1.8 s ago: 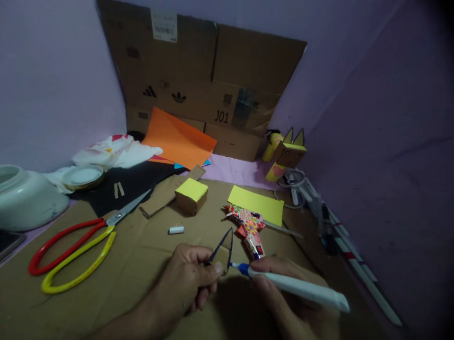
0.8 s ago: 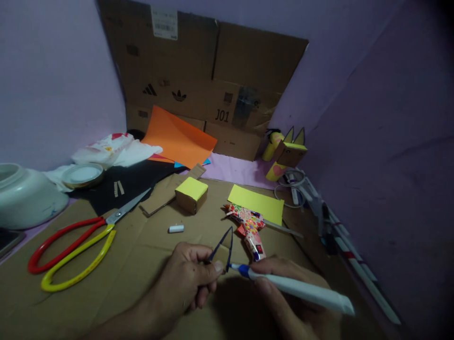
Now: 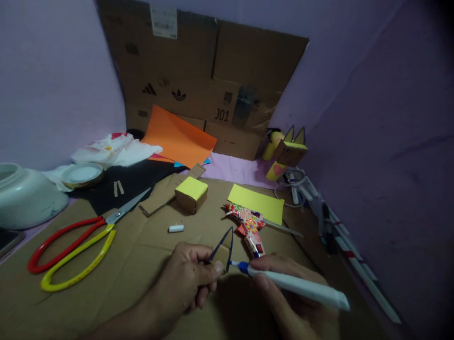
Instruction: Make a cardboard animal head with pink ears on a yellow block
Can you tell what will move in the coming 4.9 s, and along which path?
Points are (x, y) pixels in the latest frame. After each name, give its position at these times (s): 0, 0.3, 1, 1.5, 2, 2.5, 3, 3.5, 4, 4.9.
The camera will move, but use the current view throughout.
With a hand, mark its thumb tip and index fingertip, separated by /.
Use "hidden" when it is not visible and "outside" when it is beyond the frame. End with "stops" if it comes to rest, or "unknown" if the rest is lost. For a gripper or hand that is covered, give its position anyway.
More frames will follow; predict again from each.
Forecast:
white marker with blue tip: (291, 282) (290, 288) (305, 267) (304, 268) (302, 269) (302, 270) (297, 274) (301, 266) (300, 266) (311, 260)
pointed cardboard ear piece: (223, 252) (223, 252) (228, 260) (228, 259) (229, 258) (229, 259) (229, 261) (230, 261) (229, 261) (222, 260)
left hand: (227, 263)/(213, 284) (229, 263)/(212, 284) (235, 271)/(215, 292) (231, 271)/(214, 289) (229, 270)/(214, 288) (228, 270)/(213, 290) (228, 270)/(213, 292) (230, 273)/(212, 291) (231, 271)/(212, 289) (229, 289)/(210, 302)
right hand: (255, 274)/(252, 270) (254, 279)/(252, 277) (270, 255)/(268, 245) (270, 259)/(267, 252) (269, 260)/(267, 256) (266, 261)/(263, 255) (263, 265)/(258, 256) (269, 255)/(265, 246) (268, 258)/(263, 247) (276, 246)/(273, 238)

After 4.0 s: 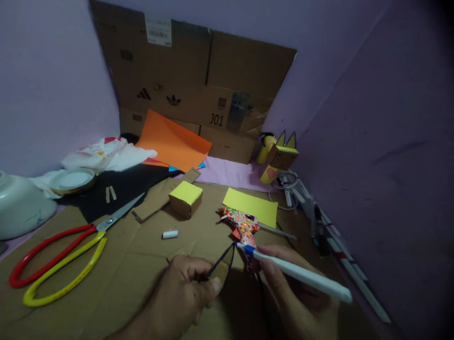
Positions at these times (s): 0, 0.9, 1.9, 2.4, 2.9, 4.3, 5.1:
white marker with blue tip: (292, 270) (302, 263) (296, 265) (293, 263) (301, 263) (312, 256) hidden
pointed cardboard ear piece: hidden (181, 259) (181, 259) (181, 259) (180, 261) (230, 270) (206, 249)
small white marker cap: (170, 233) (170, 233) (206, 268) (218, 280) (230, 293) stops
left hand: (225, 277)/(207, 297) (223, 296)/(205, 310) (190, 239)/(188, 247) outside (173, 249)/(173, 243) (229, 279)/(220, 294) (214, 256)/(200, 275)
right hand: (261, 262)/(257, 252) (269, 250)/(266, 242) (267, 251)/(262, 239) (266, 251)/(261, 239) (271, 250)/(264, 240) (277, 242)/(273, 229) unknown

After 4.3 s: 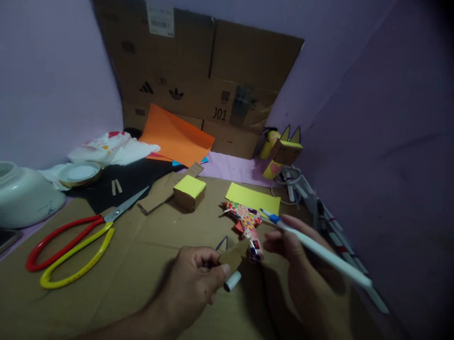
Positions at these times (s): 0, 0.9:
pointed cardboard ear piece: (233, 258) (211, 238)
left hand: (232, 267)/(223, 282) (218, 246)/(204, 263)

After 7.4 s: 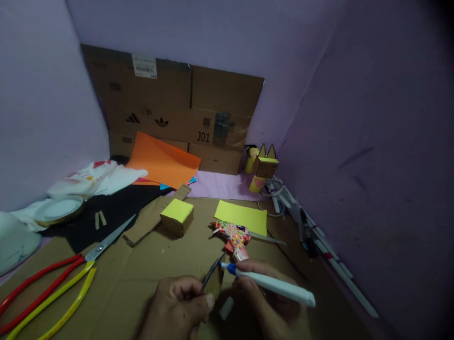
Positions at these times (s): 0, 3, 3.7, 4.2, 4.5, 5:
white marker with blue tip: (268, 282) hidden (249, 282) (293, 271) (277, 283) (268, 284)
pointed cardboard ear piece: hidden (214, 279) (218, 289) (211, 291) stops

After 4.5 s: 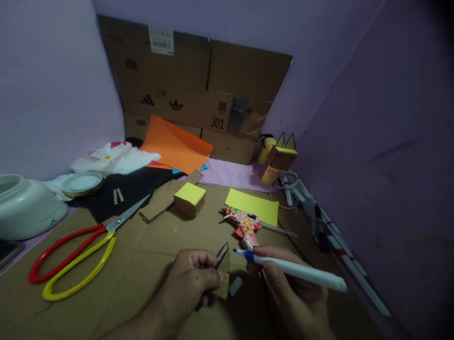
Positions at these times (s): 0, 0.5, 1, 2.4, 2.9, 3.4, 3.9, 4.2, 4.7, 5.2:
white marker with blue tip: (291, 268) (281, 269) (284, 269) (282, 273) (287, 272) (277, 279) (279, 279) (284, 278) (281, 280) (280, 283)
pointed cardboard ear piece: (222, 271) (222, 272) (222, 272) (221, 271) (222, 271) (220, 269) (219, 268) (219, 268) (218, 265) (216, 264)
left hand: (223, 275)/(217, 279) (224, 276)/(219, 279) (222, 276)/(218, 279) (222, 273)/(217, 277) (223, 274)/(217, 277) (221, 270)/(215, 273) (220, 270)/(215, 271) (220, 269)/(214, 272) (220, 269)/(213, 271) (219, 265)/(212, 268)
right hand: (261, 264)/(255, 255) (254, 265)/(247, 257) (256, 264)/(249, 256) (253, 269)/(247, 262) (258, 267)/(252, 262) (251, 276)/(247, 275) (250, 275)/(245, 270) (253, 273)/(247, 269) (251, 277)/(244, 273) (251, 281)/(245, 278)

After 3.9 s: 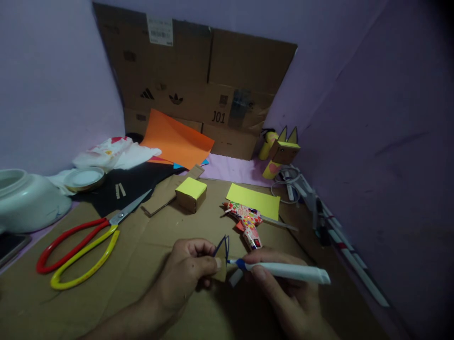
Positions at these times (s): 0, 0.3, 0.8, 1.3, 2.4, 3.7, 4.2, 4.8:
right hand: (251, 266)/(246, 262) (254, 265)/(248, 260) (252, 268)/(245, 264) (252, 272)/(246, 269) (247, 273)/(240, 270) (251, 272)/(246, 264) (256, 270)/(246, 260) (251, 267)/(242, 255)

